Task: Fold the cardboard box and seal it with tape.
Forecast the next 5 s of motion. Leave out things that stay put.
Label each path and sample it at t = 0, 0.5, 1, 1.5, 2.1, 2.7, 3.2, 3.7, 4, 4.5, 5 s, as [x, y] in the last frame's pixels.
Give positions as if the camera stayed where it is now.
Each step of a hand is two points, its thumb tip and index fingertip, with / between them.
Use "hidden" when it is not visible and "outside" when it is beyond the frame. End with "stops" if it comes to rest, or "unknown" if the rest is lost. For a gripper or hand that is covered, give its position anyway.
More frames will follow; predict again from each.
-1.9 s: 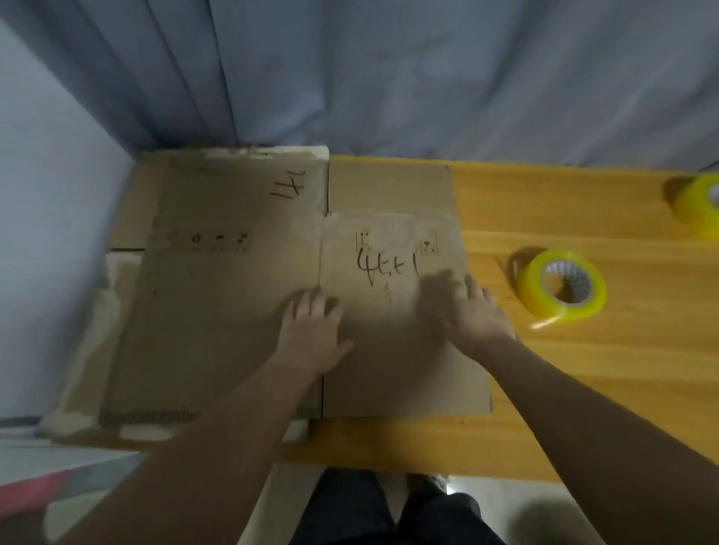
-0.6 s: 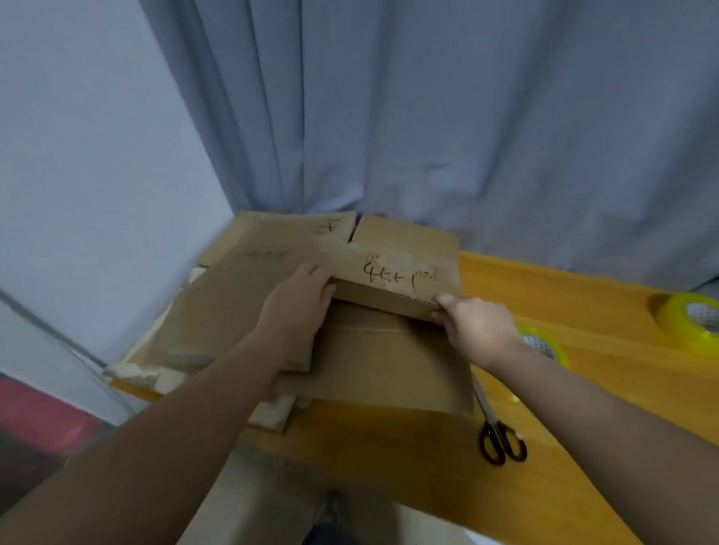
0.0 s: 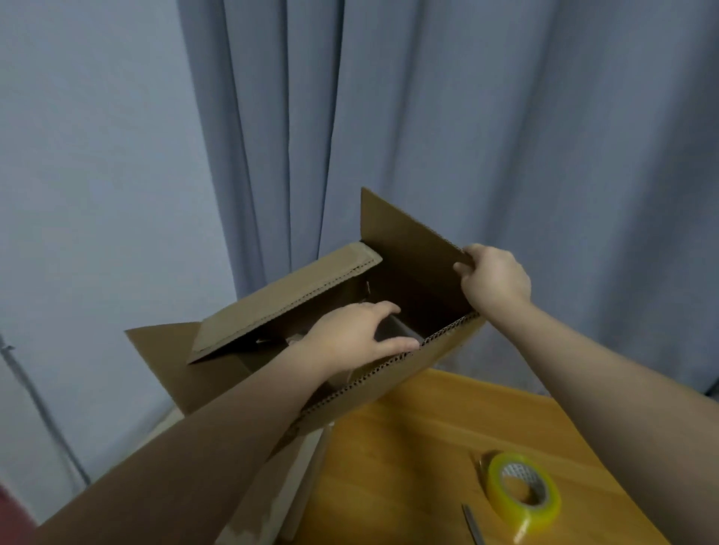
brown cardboard box with handwriting: [320, 331] [337, 308] [371, 292] [369, 317] [341, 334] [360, 379] [369, 425] [369, 408] [371, 395] [389, 406] [390, 413]
left hand: [417, 339]/[403, 301] [401, 319]/[400, 303] [374, 239]/[383, 211] [366, 259]/[389, 248] [344, 282]/[334, 268] [394, 295]/[374, 296] [307, 376]/[295, 369] [301, 366]/[318, 357] [384, 406]/[366, 395] [361, 383]/[347, 390] [341, 376]/[320, 356]
right hand: [464, 257]/[462, 247] [486, 248]/[485, 255] [561, 214]/[555, 208] [523, 311]/[523, 315] [474, 333]/[491, 301] [451, 325]/[454, 355] [417, 423]/[425, 424] [372, 363]/[385, 381] [385, 363]/[391, 373] [468, 328]/[456, 325] [466, 370]/[465, 331]

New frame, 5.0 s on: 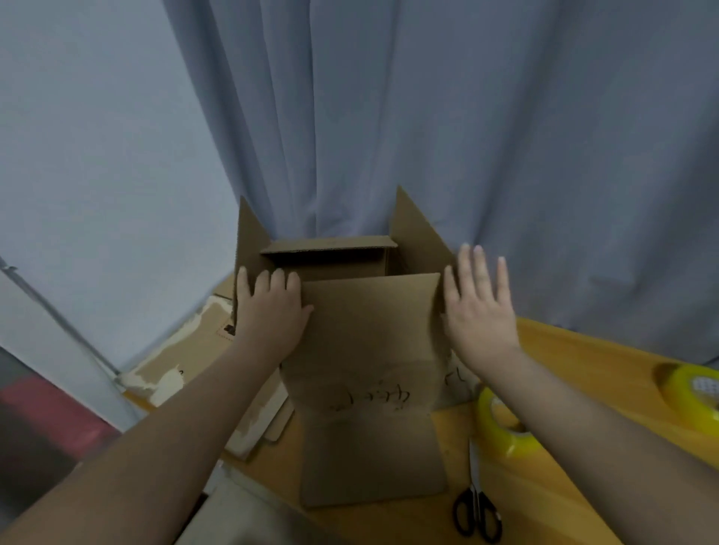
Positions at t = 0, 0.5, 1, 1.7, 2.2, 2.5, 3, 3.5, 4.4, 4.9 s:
brown cardboard box with handwriting: [359, 343] [342, 335] [326, 315] [338, 323] [366, 329] [380, 332] [393, 329] [439, 348] [431, 345] [421, 340]
yellow roll of packing tape: [508, 420] [508, 420] [508, 420] [508, 420] [508, 420] [508, 420] [521, 400] [608, 317] [468, 297] [431, 292]
left hand: [311, 305]/[292, 283] [244, 303]/[243, 256] [264, 263]/[254, 225] [326, 304]/[329, 284] [376, 361]/[390, 322] [421, 365]/[441, 327] [441, 375]/[457, 323] [536, 350]/[524, 321] [397, 313]/[396, 293] [391, 271]/[395, 280]
right hand: [448, 303]/[452, 261] [364, 352]/[367, 314] [303, 310]/[316, 261] [369, 318]/[381, 303] [441, 314]/[475, 310] [464, 340]/[491, 331] [512, 411]/[513, 395] [592, 327]/[603, 319] [446, 307]/[469, 313] [438, 269]/[450, 286]

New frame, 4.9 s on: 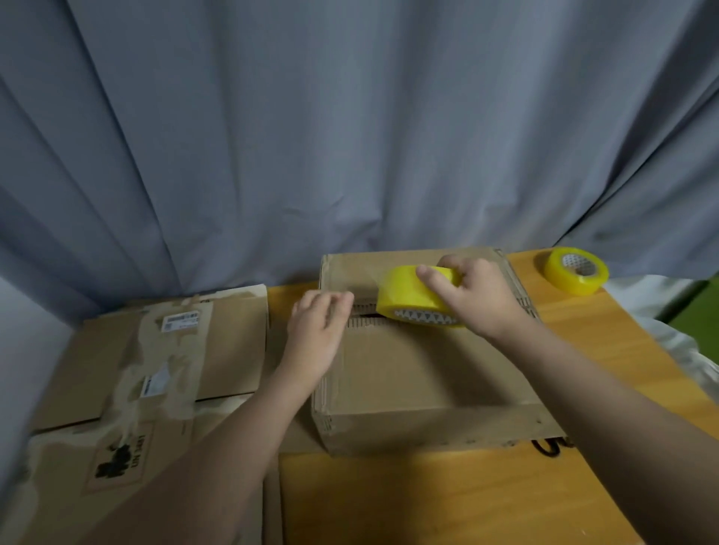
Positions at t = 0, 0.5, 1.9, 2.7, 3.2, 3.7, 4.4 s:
brown cardboard box with handwriting: [427, 354] [425, 354] [425, 348] [427, 348] [444, 345] [448, 345] [456, 350]
yellow roll of packing tape: [421, 296] [416, 289] [380, 290] [390, 283] [484, 281] [482, 282] [534, 291]
left hand: [351, 289]/[350, 293] [359, 269]/[359, 274] [307, 334]/[308, 345] [368, 340]/[327, 286] [367, 335]/[327, 290] [417, 332]/[379, 292] [426, 329]/[386, 289]
right hand: [417, 265]/[430, 277] [414, 312]/[421, 264] [355, 286]/[332, 291] [411, 292]/[396, 233] [483, 265]/[453, 268] [493, 285]/[466, 252] [516, 270]/[480, 262]

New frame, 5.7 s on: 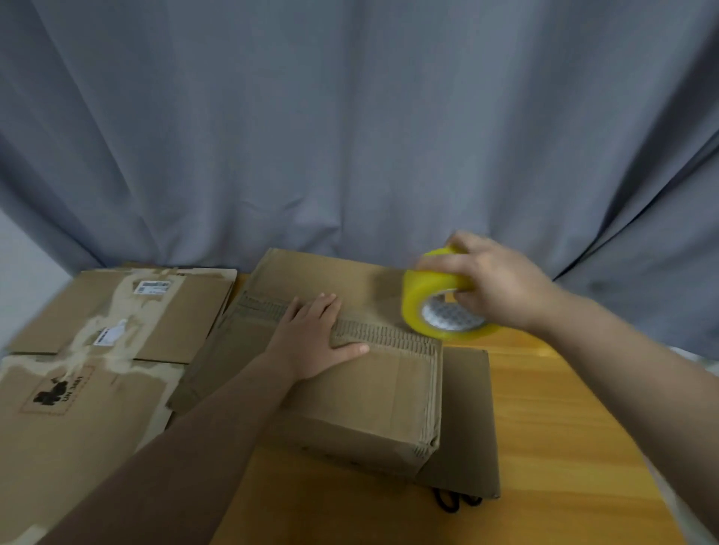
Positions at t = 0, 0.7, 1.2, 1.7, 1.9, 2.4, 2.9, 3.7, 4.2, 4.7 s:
brown cardboard box with handwriting: [331, 360] [340, 359] [336, 363] [339, 359] [341, 360] [338, 363] [329, 361] [270, 361] [284, 374] [281, 389]
yellow roll of packing tape: [449, 297] [483, 329] [492, 332] [513, 399] [505, 398] [284, 536] stops
left hand: [367, 348]/[340, 293] [372, 348]/[342, 294] [420, 367]/[394, 308] [437, 366]/[412, 314] [430, 367]/[415, 322] [382, 387]/[355, 337] [354, 388]/[268, 369] [227, 363]/[200, 317] [239, 371]/[218, 326] [238, 410]/[239, 385]
right hand: [449, 286]/[406, 256] [464, 298]/[419, 288] [466, 298]/[420, 287] [484, 378]/[444, 333] [477, 380]/[447, 332] [456, 333]/[433, 329] [405, 288]/[422, 277] [352, 351]/[377, 364] [371, 359]/[394, 376] [267, 460]/[272, 392]

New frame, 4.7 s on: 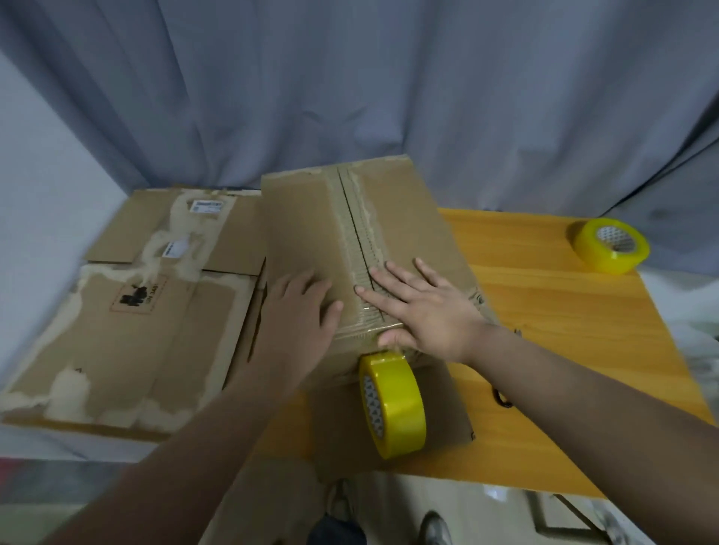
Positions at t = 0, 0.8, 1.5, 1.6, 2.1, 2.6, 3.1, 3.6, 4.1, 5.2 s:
brown cardboard box with handwriting: [365, 287] [369, 294] [367, 294] [374, 290] [377, 302] stops
yellow roll of packing tape: [392, 403] [398, 428] [398, 412] [398, 410] [397, 411] [399, 413] [403, 425] [403, 431] [391, 443] [351, 434]
black-handled scissors: [503, 393] [503, 393] [503, 393] [503, 393] [511, 372] [531, 393] [470, 366] [432, 363] [435, 391] [527, 413]
left hand: [340, 296]/[331, 279] [388, 370]/[370, 375] [386, 365]/[369, 366] [386, 367]/[369, 367] [385, 366]/[362, 365] [386, 364]/[368, 363] [381, 378]/[381, 377] [380, 377]/[387, 386] [375, 392]/[377, 390] [331, 371]/[338, 378]
right hand: [374, 335]/[362, 286] [377, 331]/[358, 283] [385, 330]/[366, 290] [419, 336]/[400, 315] [516, 388]/[518, 372] [536, 423]/[526, 387] [486, 413]/[467, 374] [447, 394]/[424, 362] [447, 434]/[428, 387] [367, 307]/[349, 275]

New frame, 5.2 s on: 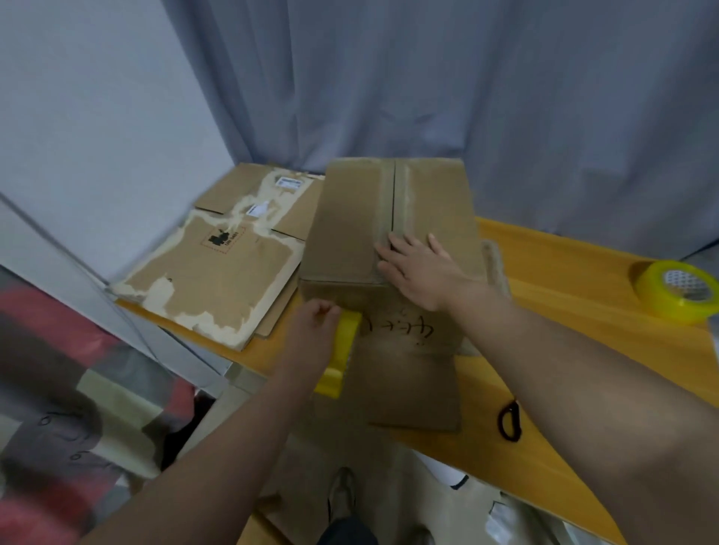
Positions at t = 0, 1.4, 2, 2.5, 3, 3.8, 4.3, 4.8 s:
brown cardboard box with handwriting: [393, 270] [391, 273] [391, 273] [391, 273] [391, 273] [376, 277] [360, 275] [375, 270]
yellow roll of packing tape: [338, 353] [417, 368] [404, 299] [434, 251] [367, 258] [377, 263] [362, 260] [370, 258]
left hand: [337, 303]/[341, 310] [396, 316]/[384, 293] [368, 232]/[358, 243] [270, 235]/[269, 244] [267, 273]/[267, 286] [300, 306]/[303, 315] [275, 267]/[291, 267] [312, 312]/[300, 257]
right hand: [379, 261]/[374, 238] [401, 313]/[397, 313] [402, 333]/[430, 218] [390, 263]/[387, 194] [316, 232]/[338, 243] [326, 229]/[331, 226] [328, 234]/[337, 217] [334, 220]/[346, 216]

